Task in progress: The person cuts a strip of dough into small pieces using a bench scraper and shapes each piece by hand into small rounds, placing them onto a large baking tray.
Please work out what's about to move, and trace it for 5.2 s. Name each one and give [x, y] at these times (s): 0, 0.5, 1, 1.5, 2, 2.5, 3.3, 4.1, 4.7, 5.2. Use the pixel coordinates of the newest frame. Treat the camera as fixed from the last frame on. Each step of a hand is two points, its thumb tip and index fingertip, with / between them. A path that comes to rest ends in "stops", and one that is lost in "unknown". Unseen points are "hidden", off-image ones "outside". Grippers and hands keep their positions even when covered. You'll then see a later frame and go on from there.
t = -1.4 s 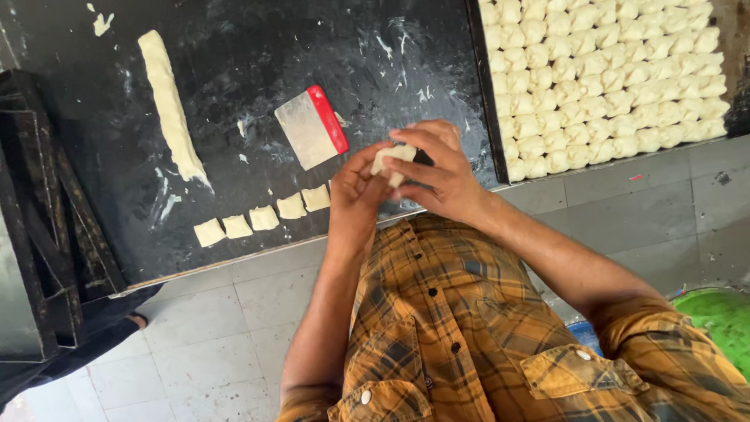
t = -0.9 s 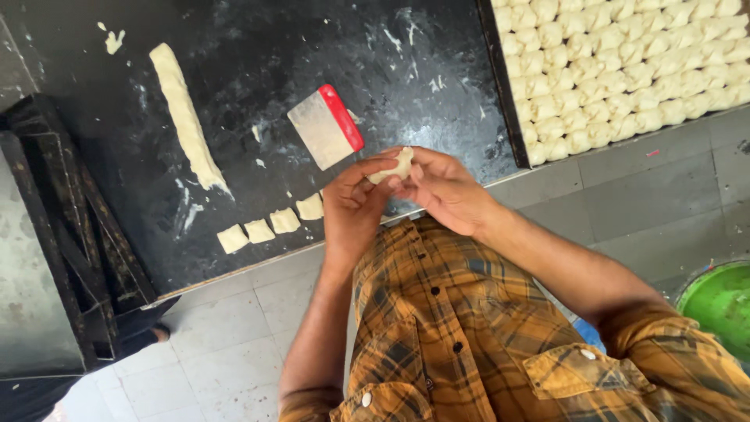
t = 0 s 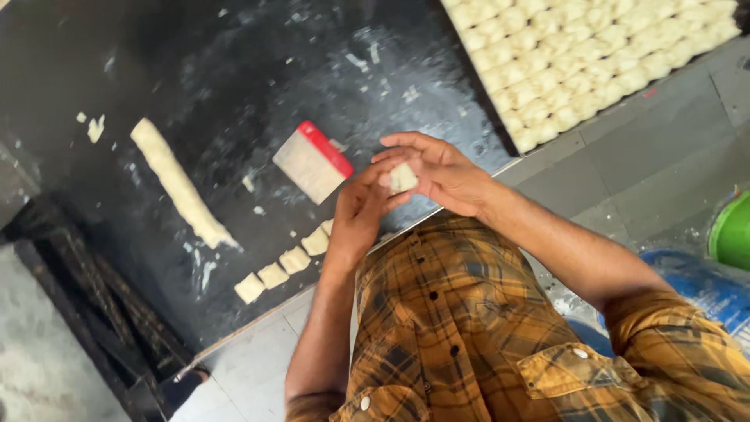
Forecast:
small dough piece: [402, 178] [531, 25] outside hidden hidden hidden hidden hidden hidden hidden
small dough piece: [328, 226] [328, 226] [328, 226] [374, 208] [300, 278] [265, 283] [341, 209] [374, 196] [371, 190] [504, 54]
left hand: [385, 177]/[404, 160] [482, 107]/[476, 91] [383, 156]/[381, 141] [319, 256]/[311, 246] [269, 304]/[262, 295] [228, 313]/[223, 304] [339, 231]/[309, 209] [370, 225]/[358, 210] [357, 211]/[360, 188] [455, 132]/[443, 96]

